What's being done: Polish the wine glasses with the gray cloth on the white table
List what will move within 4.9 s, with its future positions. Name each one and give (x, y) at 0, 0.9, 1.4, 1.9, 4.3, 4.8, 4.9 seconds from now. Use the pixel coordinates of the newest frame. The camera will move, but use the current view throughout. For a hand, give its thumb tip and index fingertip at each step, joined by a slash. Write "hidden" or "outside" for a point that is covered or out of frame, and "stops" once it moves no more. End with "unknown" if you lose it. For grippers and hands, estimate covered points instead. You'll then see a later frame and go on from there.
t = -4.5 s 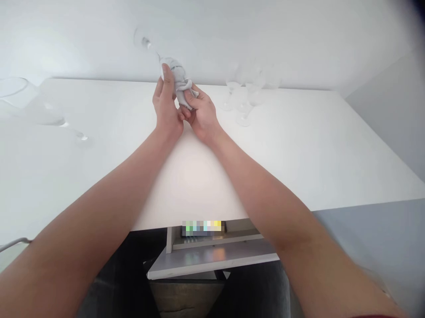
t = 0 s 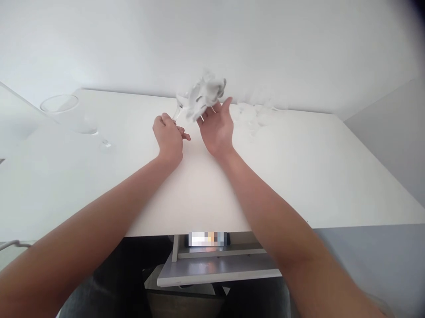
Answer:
gray cloth: (203, 95) (221, 101) (215, 107) (209, 113) (201, 113) (214, 112) (210, 114)
clear wine glass: (186, 104) (204, 116) (206, 116) (196, 115) (190, 99) (209, 107) (191, 110)
left hand: (168, 111)/(171, 122) (189, 123)/(184, 128) (190, 118)/(181, 128) (169, 107)/(169, 123) (180, 113)/(178, 124) (182, 100)/(186, 108) (176, 91)/(187, 102)
right hand: (223, 94)/(200, 99) (222, 90)/(206, 89) unknown

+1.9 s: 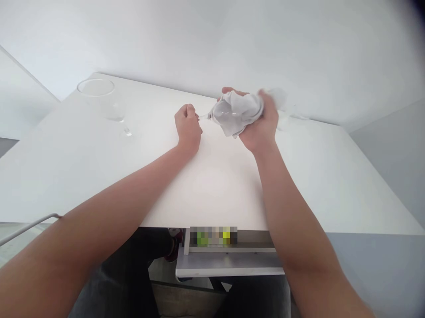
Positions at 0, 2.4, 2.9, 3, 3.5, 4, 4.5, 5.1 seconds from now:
gray cloth: (239, 111) (228, 110) (237, 111) (233, 112) (218, 118) (209, 118) (220, 113) (212, 112)
clear wine glass: (222, 112) (217, 96) (233, 106) (217, 106) (206, 102) (203, 104) (205, 102) (195, 103)
left hand: (192, 101)/(191, 117) (201, 108)/(200, 119) (209, 95)/(211, 104) (207, 86)/(214, 99) (209, 93)/(207, 93) unknown
right hand: (267, 84)/(229, 97) (221, 100)/(202, 104) (222, 109)/(212, 109) unknown

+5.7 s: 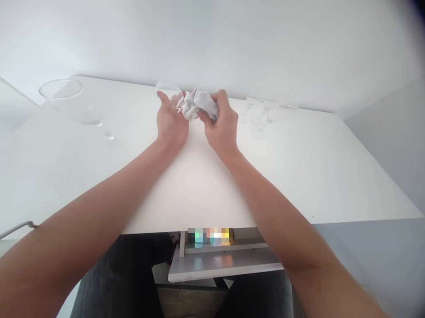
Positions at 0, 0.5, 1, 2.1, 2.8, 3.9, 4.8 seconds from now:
gray cloth: (199, 104) (198, 117) (198, 121) (239, 128) (244, 128) (60, 108) (196, 105)
clear wine glass: (177, 100) (194, 106) (182, 100) (251, 112) hidden hidden hidden
clear wine glass: (80, 108) (80, 108) (80, 108) (80, 108) (80, 108) (68, 97) (182, 96)
left hand: (158, 82)/(185, 94) (186, 86)/(205, 104) (176, 82)/(187, 88) (207, 107)/(195, 127) (209, 117)/(192, 127) (194, 105)/(184, 121) (170, 95)/(182, 94)
right hand: (204, 106)/(205, 103) (192, 111)/(193, 118) (189, 114)/(203, 125) (236, 127)/(238, 135) (242, 128)/(240, 132) (73, 104)/outside (193, 92)/(195, 99)

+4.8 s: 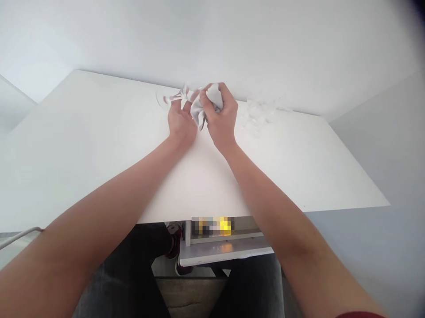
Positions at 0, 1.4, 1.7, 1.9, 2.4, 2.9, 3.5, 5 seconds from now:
gray cloth: (206, 104) hidden (195, 105) (210, 104) (206, 102) stops
clear wine glass: (188, 95) (171, 96) (169, 96) (184, 94) (175, 85) (189, 83) (191, 87) (192, 86)
left hand: (177, 94)/(189, 93) (167, 81)/(175, 88) (163, 81)/(174, 87) (187, 80)/(190, 87) (169, 83)/(183, 86) (186, 79)/(197, 81) (199, 88)/(201, 93) (203, 91)/(203, 86)

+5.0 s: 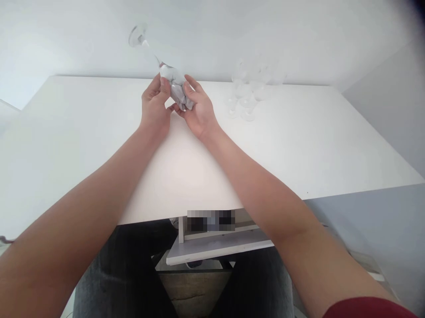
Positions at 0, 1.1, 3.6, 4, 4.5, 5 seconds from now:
gray cloth: (177, 87) (183, 83) (187, 77) (189, 72) (195, 74) (198, 70)
clear wine glass: (166, 72) (174, 69) (185, 81) (185, 81) (191, 85) (193, 87)
left hand: (170, 73)/(172, 69) (181, 79)/(182, 68) (186, 86)/(186, 92) (185, 85)/(182, 98) (187, 98)/(176, 104) (192, 102)/(182, 108)
right hand: (182, 78)/(185, 77) (189, 64)/(190, 65) (177, 73)/(189, 57) (180, 61)/(191, 60) (177, 74)/(199, 54) (185, 73)/(189, 61)

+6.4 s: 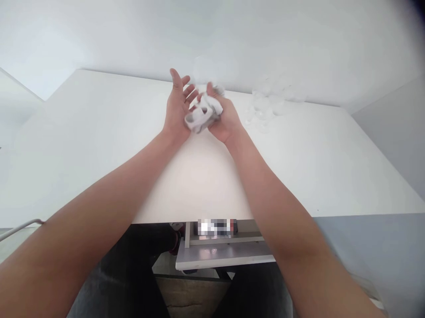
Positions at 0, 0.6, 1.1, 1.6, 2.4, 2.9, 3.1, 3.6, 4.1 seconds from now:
gray cloth: (205, 110) (198, 126) (202, 122) (195, 122) (194, 116) (213, 141) (209, 143) (303, 160) (313, 154)
clear wine glass: (203, 88) (183, 96) (184, 91) (172, 95) (173, 92) (176, 93) (176, 90) (201, 93) (225, 89)
right hand: (206, 76)/(201, 100) (193, 96)/(197, 108) (204, 98)/(205, 106) (195, 106)/(199, 114) (196, 115)/(195, 113) (206, 151)/(207, 137) (207, 160)/(200, 142) (294, 165)/(291, 157) (298, 157)/(302, 148)

